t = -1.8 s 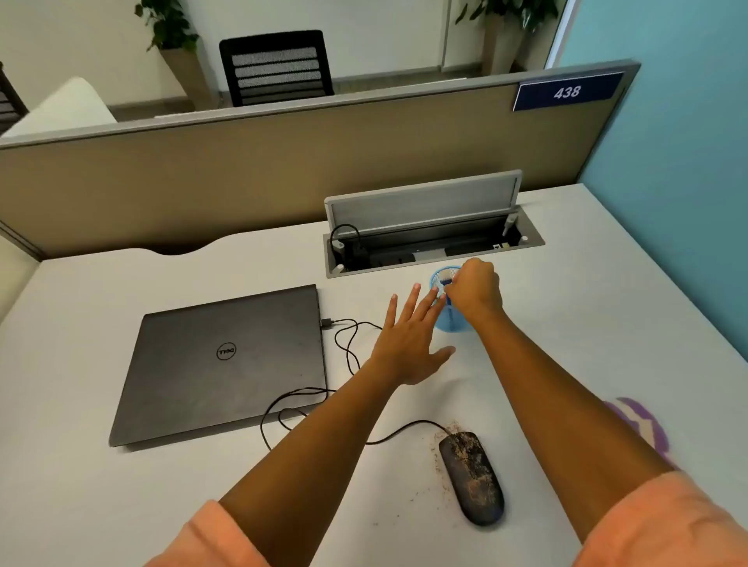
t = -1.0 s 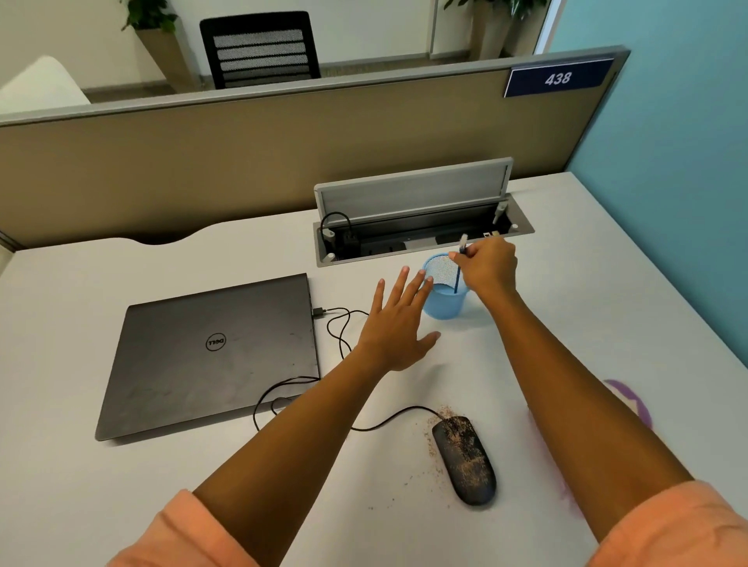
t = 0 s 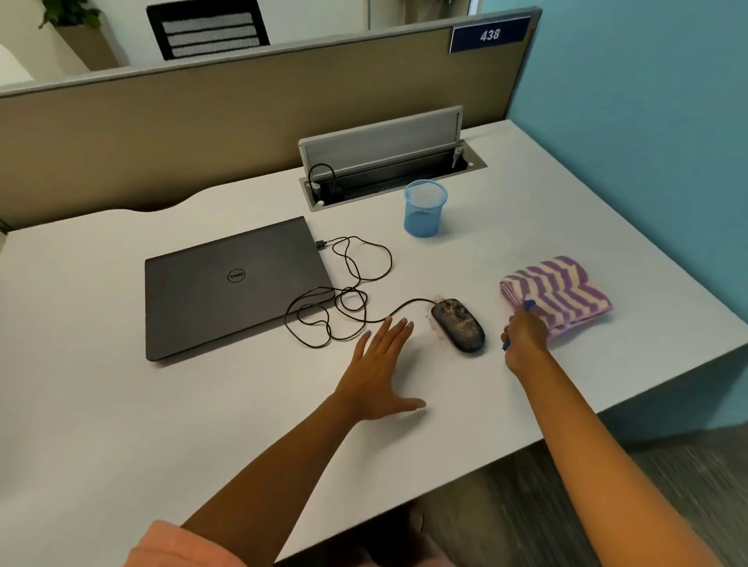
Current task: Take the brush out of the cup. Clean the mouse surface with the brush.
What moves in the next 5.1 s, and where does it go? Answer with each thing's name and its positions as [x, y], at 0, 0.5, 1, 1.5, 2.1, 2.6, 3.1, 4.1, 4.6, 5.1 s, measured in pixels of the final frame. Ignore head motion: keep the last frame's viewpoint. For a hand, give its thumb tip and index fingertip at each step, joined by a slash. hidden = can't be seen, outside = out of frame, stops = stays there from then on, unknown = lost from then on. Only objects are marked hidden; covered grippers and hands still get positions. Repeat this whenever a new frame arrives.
small blue brush: [517, 324] [504, 323] [490, 310] [477, 311] [482, 300] [464, 317] [486, 330] [481, 364] [498, 338] [509, 328]
left hand: [428, 400]/[410, 321] [457, 399]/[443, 326] [465, 399]/[449, 325] [464, 400]/[435, 319] [463, 400]/[434, 318] [462, 401]/[432, 317] [461, 401]/[447, 316] [460, 401]/[454, 318] stops
right hand: [519, 311]/[510, 314] [508, 316]/[505, 320] [489, 303]/[488, 305] [474, 304]/[475, 304] [475, 296]/[478, 299] [459, 311]/[461, 304] [486, 335]/[479, 320] [487, 382]/[477, 362] [496, 344]/[489, 330] [508, 335]/[499, 324]

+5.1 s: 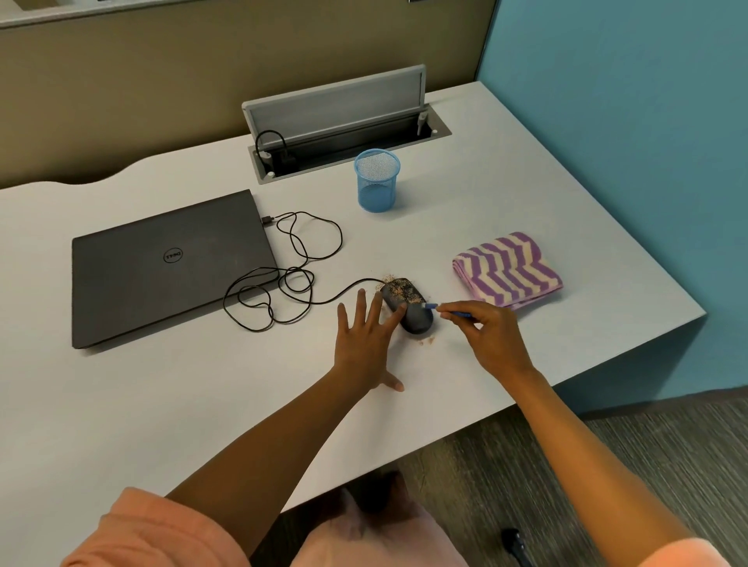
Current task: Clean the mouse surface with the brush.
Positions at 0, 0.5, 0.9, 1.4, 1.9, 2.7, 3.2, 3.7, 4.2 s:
small blue brush: [449, 311] [436, 315] [436, 302] [445, 284] [443, 278] [457, 304] [467, 301] [440, 297] [451, 307]
right hand: [447, 318]/[440, 306] [433, 317]/[425, 307] [435, 305]/[430, 296] [448, 277]/[444, 278] [445, 272]/[442, 274] [462, 293]/[457, 303] [467, 292]/[463, 300] [443, 291]/[441, 294] [456, 301]/[455, 303]

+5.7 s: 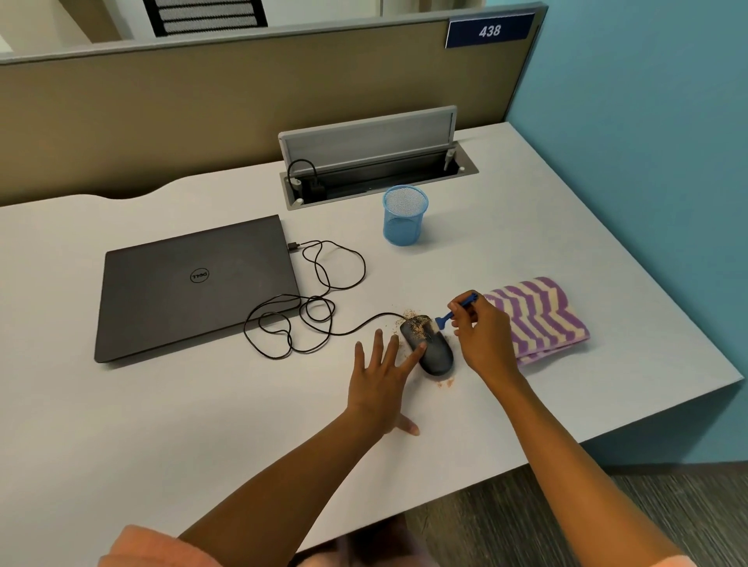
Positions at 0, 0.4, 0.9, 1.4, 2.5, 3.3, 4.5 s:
small blue brush: [453, 312] [447, 306] [448, 317] [447, 309] [445, 308] [449, 332] [429, 301]
right hand: [456, 304]/[458, 306] [450, 296]/[451, 298] [449, 302]/[451, 306] [449, 297]/[451, 299] [448, 302]/[451, 302] [455, 316]/[454, 321] [429, 294]/[428, 297]

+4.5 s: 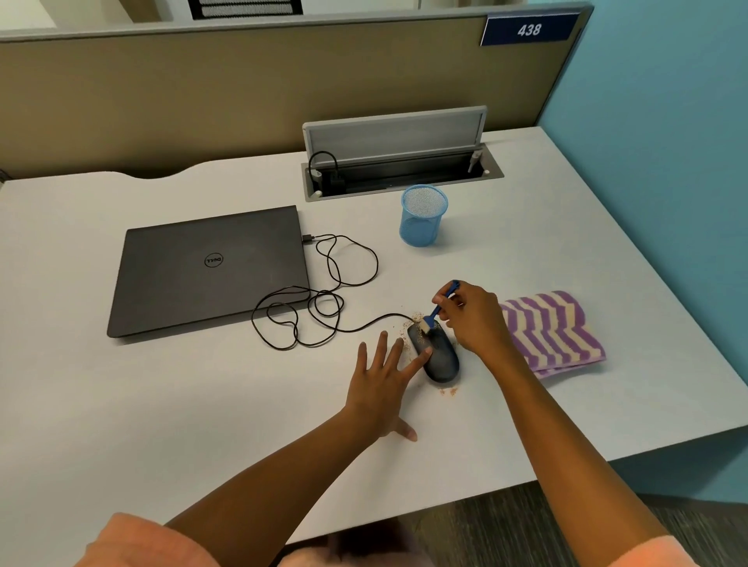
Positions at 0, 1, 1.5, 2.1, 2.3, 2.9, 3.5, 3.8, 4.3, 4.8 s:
small blue brush: [439, 306] [426, 315] [432, 310] [433, 313] [448, 330] [467, 352] [459, 372] [446, 341] [443, 347] [458, 361]
left hand: [417, 431]/[424, 345] [416, 429]/[432, 346] [416, 431]/[432, 347] [415, 431]/[413, 337] [415, 431]/[408, 336] [417, 433]/[418, 340] [417, 433]/[417, 339] [417, 432]/[407, 332] [417, 431]/[407, 336] [417, 432]/[415, 337]
right hand: [440, 299]/[439, 302] [425, 303]/[428, 301] [430, 300]/[427, 301] [430, 306]/[428, 306] [444, 325]/[441, 325] [467, 352]/[456, 346] [458, 367]/[450, 363] [446, 342]/[439, 332] [443, 352]/[436, 338] [459, 364]/[450, 355]

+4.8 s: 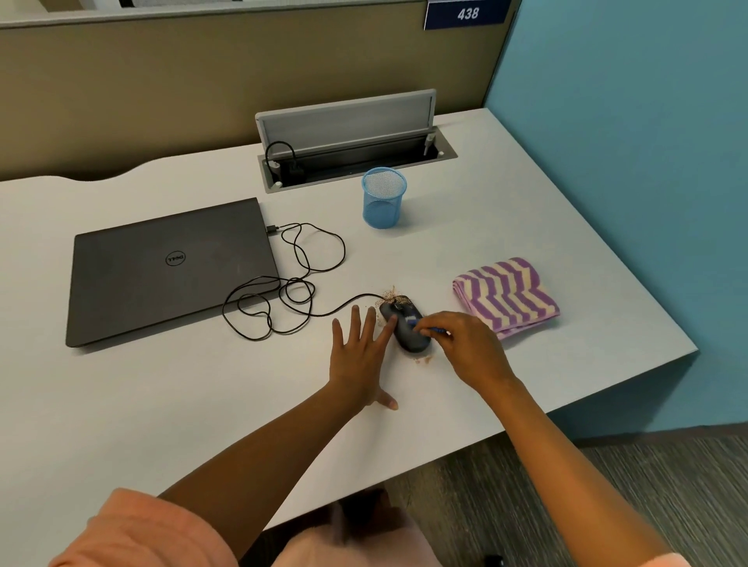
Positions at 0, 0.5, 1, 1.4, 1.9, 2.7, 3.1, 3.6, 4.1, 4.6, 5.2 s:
small blue brush: [429, 329] [437, 344] [421, 289] [422, 292] [422, 292] [424, 291] [441, 286] [433, 285] [441, 285] [420, 278] [411, 285]
right hand: [429, 331]/[420, 324] [433, 339]/[428, 340] [420, 278]/[417, 283] [422, 284]/[422, 284] [422, 283]/[420, 287] [427, 277]/[425, 284] [444, 274]/[443, 279] [434, 278]/[431, 282] [442, 275]/[438, 280] [423, 268]/[420, 273] [412, 275]/[409, 278]

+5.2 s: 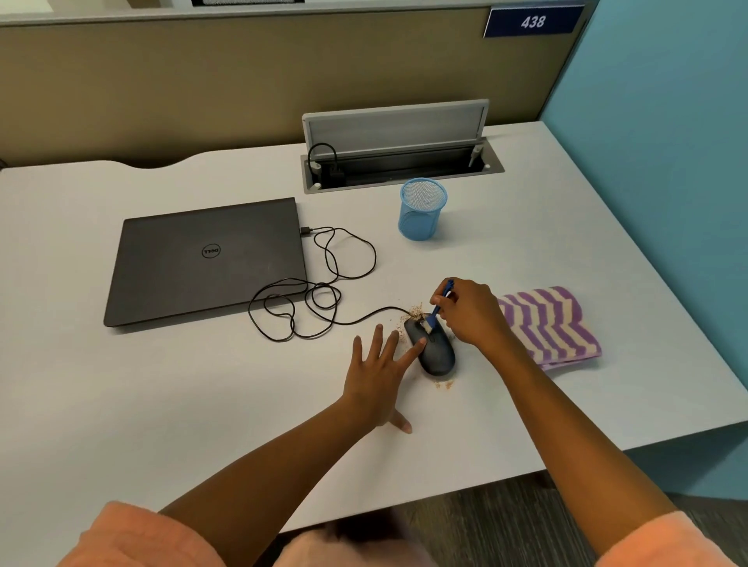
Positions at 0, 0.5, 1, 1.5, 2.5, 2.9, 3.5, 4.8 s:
small blue brush: [439, 305] [431, 299] [432, 310] [431, 304] [425, 293] [429, 291] [448, 300] [439, 301]
right hand: [442, 295]/[438, 297] [437, 294]/[433, 290] [433, 301]/[434, 295] [437, 293]/[438, 293] [425, 284]/[422, 289] [430, 286]/[427, 288] [451, 298]/[446, 297] [447, 293]/[440, 296]

